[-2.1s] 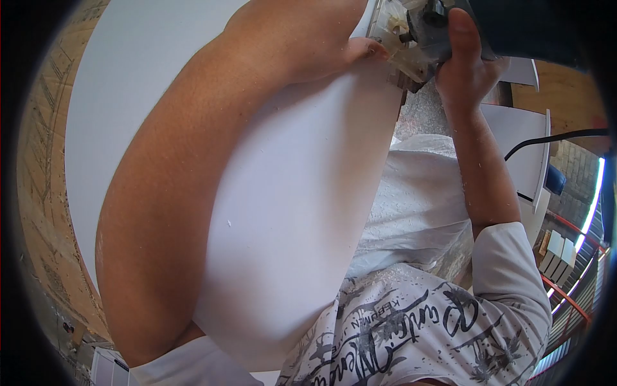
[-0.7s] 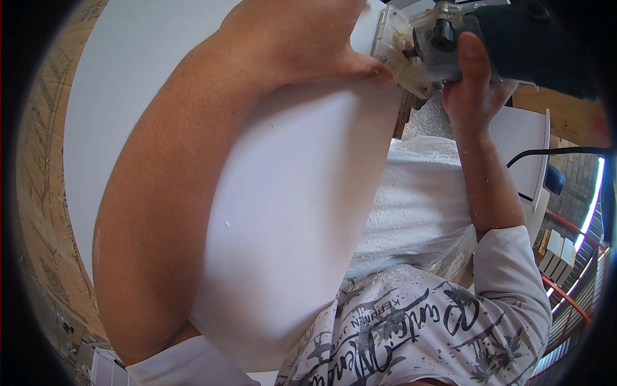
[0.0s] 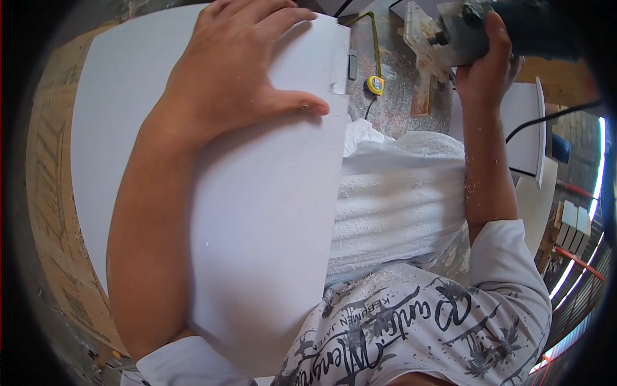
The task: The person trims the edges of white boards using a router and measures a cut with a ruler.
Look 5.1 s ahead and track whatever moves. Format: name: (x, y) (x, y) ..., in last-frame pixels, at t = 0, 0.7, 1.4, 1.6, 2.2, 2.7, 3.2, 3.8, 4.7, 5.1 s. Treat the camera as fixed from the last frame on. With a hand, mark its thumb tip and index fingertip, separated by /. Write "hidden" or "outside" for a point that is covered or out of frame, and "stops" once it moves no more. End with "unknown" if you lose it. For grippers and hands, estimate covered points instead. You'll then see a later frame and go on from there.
blue trim router with clear base: (487, 31) (480, 58) (459, 65) (442, 62) (425, 54) (413, 55) (407, 42) (399, 23) (390, 11) (387, 10)
left hand: (303, 92)/(314, 13) (350, 110)/(350, 52) (323, 123)/(347, 28) (323, 117)/(334, 37) (305, 113)/(311, 33) (305, 132)/(309, 35) (305, 98)/(310, 22) (310, 89)/(307, 14) (305, 54)/outside (310, 46)/(292, 7)
right hand: (495, 18)/(484, 9) (494, 31)/(484, 32) (396, 79)/(414, 41) (375, 92)/(402, 44) (416, 103)/(394, 18) (386, 77)/(394, 18) (392, 70)/(396, 4) (394, 35)/outside outside outside

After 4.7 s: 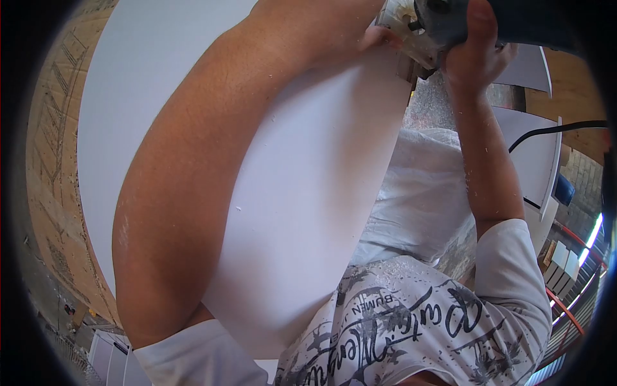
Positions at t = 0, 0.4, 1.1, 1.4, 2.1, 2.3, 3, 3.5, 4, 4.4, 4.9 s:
blue trim router with clear base: (477, 21) (475, 19) (501, 21) (538, 81) (582, 198) (577, 191) (470, 217) (416, 220) (424, 219) stops
left hand: (384, 29)/outside (390, 24)/outside (394, 4)/outside (411, 26)/outside (599, 207)/(595, 231) unknown
right hand: (487, 13)/outside (489, 4)/outside (508, 3)/outside (540, 92)/(532, 56) (578, 148)/(595, 148) (547, 126)/(576, 121) (477, 221)/(476, 209) (423, 225)/(420, 211) (432, 216)/(424, 213) (472, 168)/(466, 167) (449, 121)/(448, 121)

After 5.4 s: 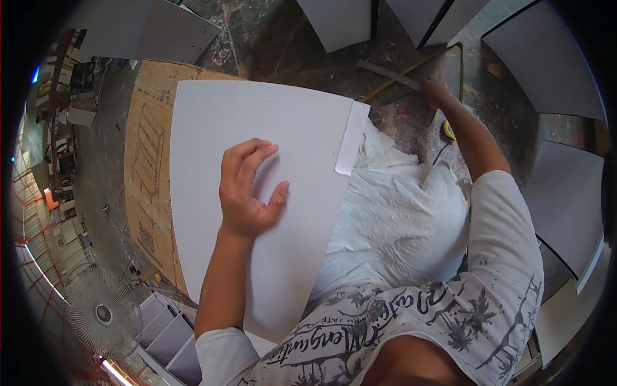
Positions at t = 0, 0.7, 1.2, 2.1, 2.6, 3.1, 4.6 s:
metal try square ruler: (395, 76) (450, 155) (418, 158) (415, 158) (422, 151) (533, 210) hidden
left hand: (286, 180)/(271, 145) (322, 104)/(321, 91) (328, 110)/(320, 90) (345, 127)/(329, 95) (341, 123)/(331, 94) (352, 160)/(378, 125) (285, 287)/(275, 264)
right hand: (430, 94)/(426, 85) (482, 174)/(502, 194) (450, 173)/(470, 191) (454, 175)/(480, 200) (474, 167)/(482, 169) (536, 246)/(534, 253) (492, 188)/(493, 184)

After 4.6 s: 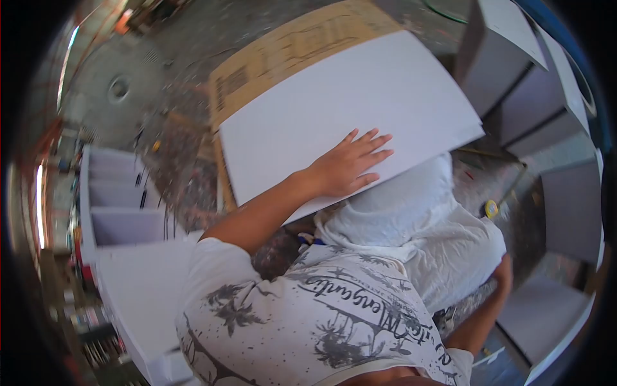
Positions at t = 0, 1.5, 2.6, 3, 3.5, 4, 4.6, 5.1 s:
metal try square ruler: hidden hidden hidden (445, 134) hidden hidden hidden (471, 183)
white board with pencil-marked corner: hidden (229, 363) outside (144, 382) (170, 136) (273, 64) (360, 127) (380, 118)
left hand: (373, 177)/(389, 151) (189, 374)/outside unknown
right hand: (498, 257)/(500, 256) (467, 152)/(466, 151) (470, 153)/(472, 154) (465, 156)/(468, 156) (466, 171)/(467, 172) (490, 186)/(487, 187) (502, 189)/(501, 193) (489, 217)/(493, 213)

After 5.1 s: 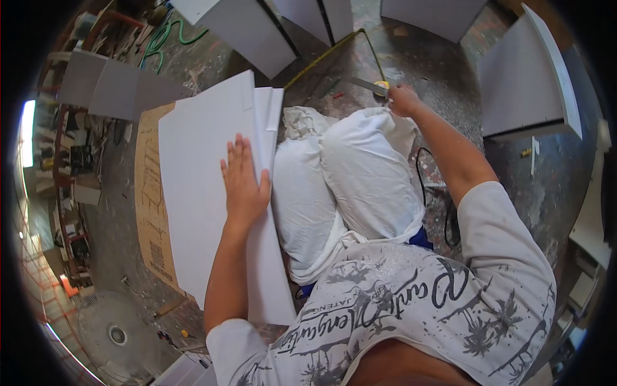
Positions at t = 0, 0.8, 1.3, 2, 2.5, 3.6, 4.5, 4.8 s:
blue trim router with clear base: hidden (464, 210) (493, 167) (421, 31) (398, 63) (360, 34) (360, 29) (349, 28)
metal try square ruler: (371, 87) (375, 109) stops
white board with pencil-marked corner: (210, 188) (240, 186) (245, 184) (209, 198) (209, 198) (209, 198) (222, 186) (228, 177)
left hand: (263, 173)/(244, 141) (266, 124)/(265, 110) (296, 121)/(289, 123) (430, 81)/(443, 8) (400, 107)/(384, 50) (369, 48)/outside (290, 108)/(284, 112) (291, 81)/(287, 83)
right hand: (392, 103)/(393, 97) (475, 212)/(464, 201) (503, 168)/(496, 152) (354, 54)/(380, 1) (418, 67)/(389, 33) (321, 66)/(346, 26) (326, 48)/(339, 31) (316, 51)/(331, 34)

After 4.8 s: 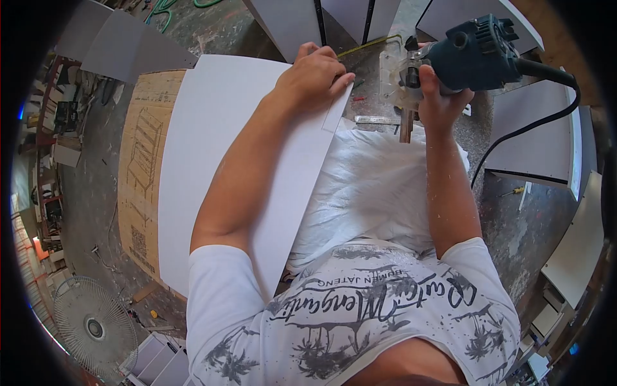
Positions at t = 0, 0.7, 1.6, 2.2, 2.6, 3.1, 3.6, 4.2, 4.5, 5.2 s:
blue trim router with clear base: (459, 60) (389, 94) (359, 103) (357, 102) (351, 103) (348, 94) (346, 93) (340, 90) (344, 95) (339, 92)
white board with pencil-marked corner: (241, 169) (249, 165) (264, 156) stops
left hand: (350, 78)/(340, 79) (323, 124)/(326, 65) (329, 130)/(329, 78) (330, 127)/(328, 78) (320, 128)/(328, 85) (316, 133)/(327, 89) (318, 130)/(327, 87) (313, 129)/(326, 89) (318, 131)/(329, 89) (319, 133)/(331, 87)
right hand: (420, 65)/(431, 53) (343, 116)/(371, 78) (338, 136)/(376, 64) (337, 134)/(372, 72) (334, 140)/(368, 69) (328, 145)/(358, 64) (327, 152)/(350, 59) (323, 152)/(336, 52) (323, 151)/(350, 55) (322, 147)/(340, 58)

